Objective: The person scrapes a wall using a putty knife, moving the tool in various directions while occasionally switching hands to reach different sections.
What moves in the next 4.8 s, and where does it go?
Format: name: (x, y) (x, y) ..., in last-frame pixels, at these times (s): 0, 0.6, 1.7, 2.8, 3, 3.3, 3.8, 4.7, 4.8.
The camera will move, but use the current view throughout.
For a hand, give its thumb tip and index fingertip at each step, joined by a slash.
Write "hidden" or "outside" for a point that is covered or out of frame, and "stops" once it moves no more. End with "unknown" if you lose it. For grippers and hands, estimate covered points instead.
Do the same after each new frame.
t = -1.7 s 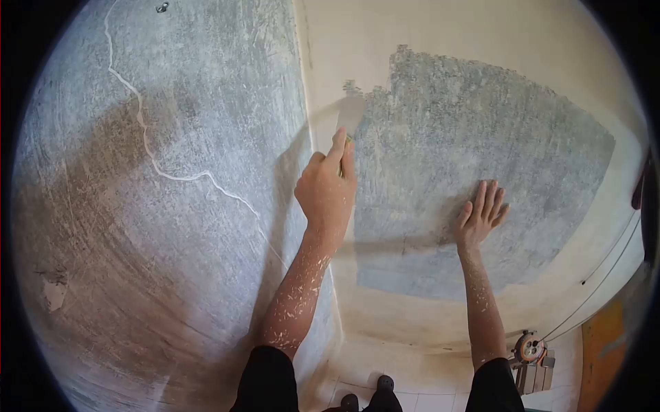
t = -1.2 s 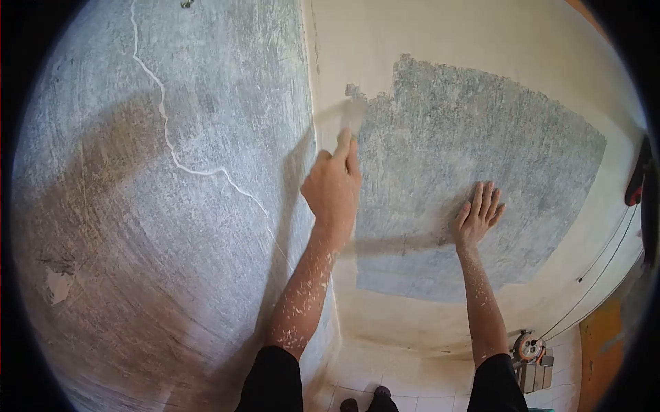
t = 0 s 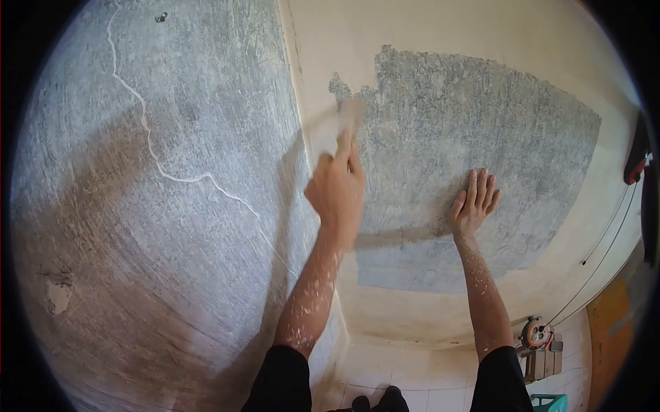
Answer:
putty knife with yellow-green handle: (346, 135) (354, 130) (347, 117) (328, 101) (336, 106) (331, 112) (323, 103) (351, 106) (353, 115)
left hand: (354, 143)/(344, 130) (363, 139)/(352, 127) (358, 127)/(348, 115) (339, 101)/(330, 97) (346, 112)/(337, 106) (339, 118)/(331, 108) (333, 105)/(325, 98) (359, 112)/(347, 103) (363, 129)/(351, 117)
right hand: (465, 191)/(474, 171) (466, 191)/(475, 171) (467, 189)/(476, 170) (467, 192)/(474, 173) (467, 192)/(476, 172) (464, 194)/(473, 175) (463, 191)/(473, 172) (454, 245)/(483, 231) (445, 250)/(478, 233)

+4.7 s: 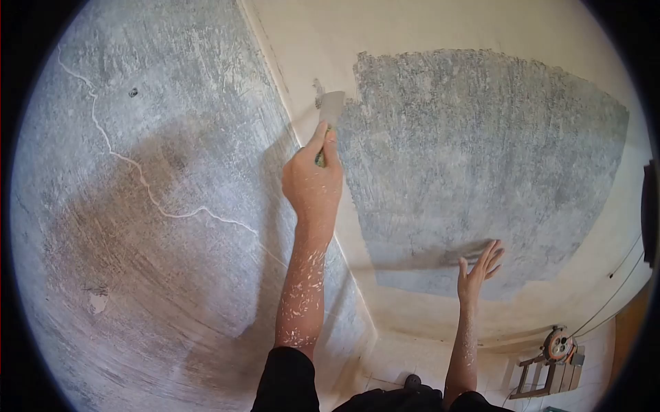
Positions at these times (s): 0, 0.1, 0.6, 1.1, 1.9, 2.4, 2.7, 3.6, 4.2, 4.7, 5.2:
putty knife with yellow-green handle: (326, 128) (329, 136) (333, 126) (342, 128) (352, 122) (343, 121) (337, 129) (316, 135) (316, 133) (335, 144) (356, 135)
left hand: (332, 134)/(324, 124) (339, 151)/(330, 138) (339, 137)/(328, 124) (350, 140)/(337, 128) (364, 135)/(347, 124) (351, 129)/(339, 121) (342, 137)/(332, 126) (318, 147)/(314, 132) (322, 144)/(316, 131) (342, 151)/(352, 159) (348, 134)/(360, 153)
right hand: (462, 256)/(495, 241) (454, 260)/(491, 243) (445, 256)/(489, 244) (447, 257)/(488, 245) (450, 259)/(486, 244) (452, 258)/(486, 243) (453, 259)/(485, 243) (457, 191)/(470, 167) (458, 192)/(468, 169) stops

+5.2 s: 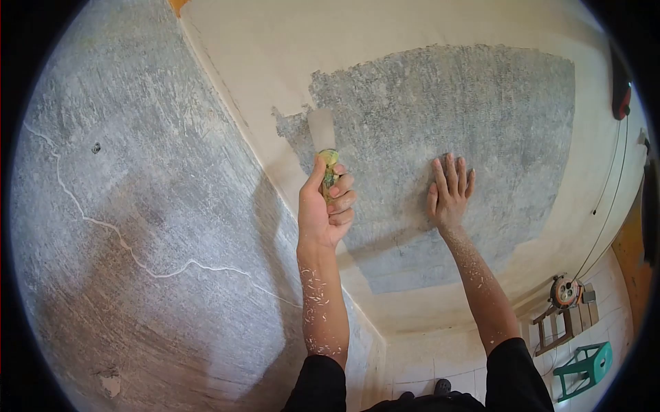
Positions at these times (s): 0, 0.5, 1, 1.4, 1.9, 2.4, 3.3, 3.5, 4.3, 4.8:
putty knife with yellow-green handle: (327, 153) (323, 146) (324, 146) (323, 144) (317, 132) (318, 157) (298, 155) (296, 165) (289, 157) (290, 152)
left hand: (318, 155)/(334, 170) (313, 145)/(330, 163) (316, 147)/(333, 162) (315, 146)/(330, 164) (307, 133)/(321, 150) (311, 151)/(328, 164) (293, 157)/(308, 175) (289, 163)/(302, 182) (284, 155)/(299, 174) (287, 153)/(302, 173)

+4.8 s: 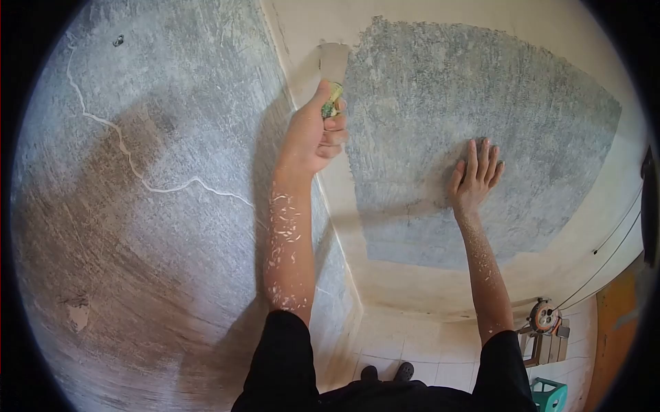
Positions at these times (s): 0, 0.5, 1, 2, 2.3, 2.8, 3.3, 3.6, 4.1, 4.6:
putty knife with yellow-green handle: (332, 85) (341, 93) (351, 101) (356, 75) (355, 59) (340, 93) (334, 79) (335, 87) (330, 83) (327, 81)
left hand: (328, 86)/(340, 110) (336, 92)/(346, 116) (342, 92)/(351, 114) (343, 73)/(351, 98) (348, 56)/(364, 80) (335, 87)/(353, 103) (327, 78)/(339, 99) (328, 85)/(339, 108) (323, 78)/(337, 101) (322, 77)/(335, 97)

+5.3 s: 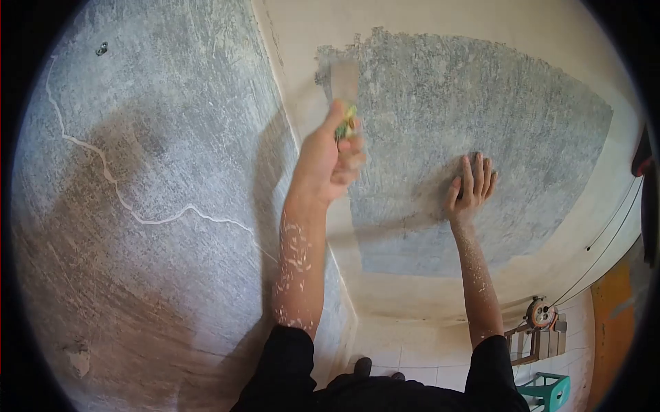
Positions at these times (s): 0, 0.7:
putty knife with yellow-green handle: (344, 105) (358, 161)
left hand: (337, 94)/(351, 117) (352, 159)/(372, 174)
right hand: (461, 178)/(466, 157) (411, 206)/(423, 178)

